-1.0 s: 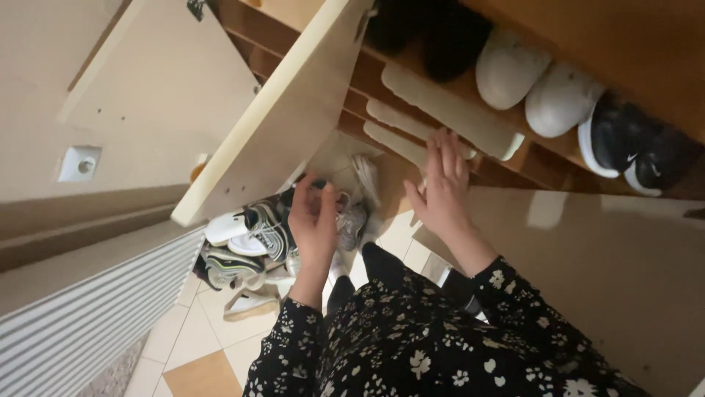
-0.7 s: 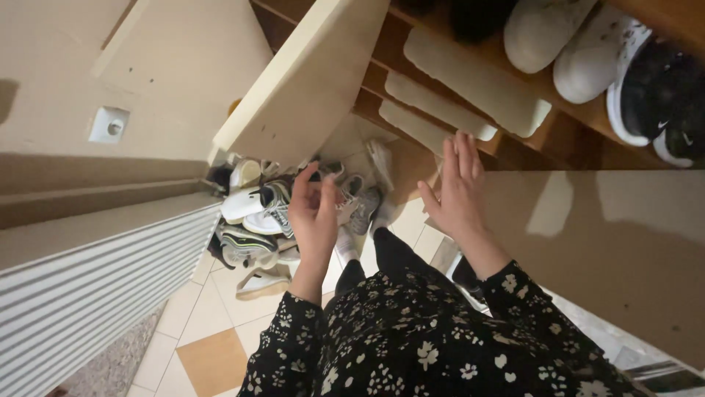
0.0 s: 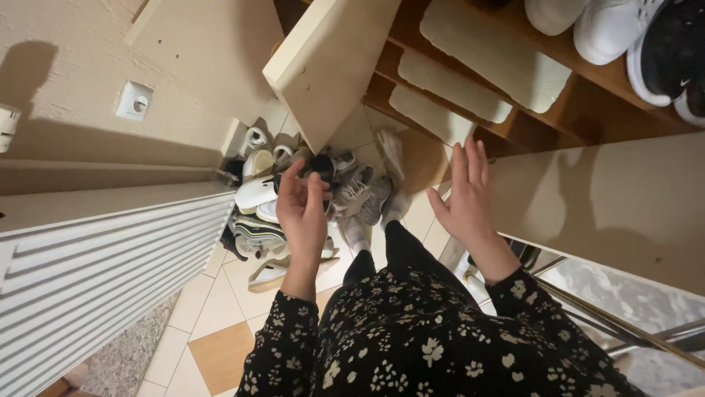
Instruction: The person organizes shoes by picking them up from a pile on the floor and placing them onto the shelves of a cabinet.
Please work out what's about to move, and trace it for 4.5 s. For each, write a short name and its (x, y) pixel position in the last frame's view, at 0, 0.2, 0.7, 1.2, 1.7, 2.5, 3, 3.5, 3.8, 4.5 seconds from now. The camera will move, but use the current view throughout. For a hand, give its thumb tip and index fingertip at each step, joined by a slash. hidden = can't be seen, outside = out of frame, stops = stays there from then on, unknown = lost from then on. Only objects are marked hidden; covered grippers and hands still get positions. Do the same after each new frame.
dark gray sneaker: (376, 201) (376, 201) (376, 201) (376, 201) (376, 201) (376, 201) (381, 196) (380, 197) (379, 198) (396, 196)
left hand: (314, 176)/(302, 161) (317, 183)/(306, 167) (325, 194)/(315, 180) (347, 213)/(339, 200) (360, 221)/(351, 214) (367, 190)/(359, 187) (365, 181)/(357, 179) (371, 186)/(363, 184) (372, 187)/(363, 185) (399, 206)/(384, 184)
right hand: (428, 192)/(454, 147) (425, 200)/(451, 155) (420, 212)/(441, 170) (408, 222)/(420, 187) (396, 219)/(403, 199) (379, 189)/(394, 185) (378, 185)/(394, 179) (375, 189)/(378, 172) (387, 195)/(376, 181) (398, 201)/(393, 170)

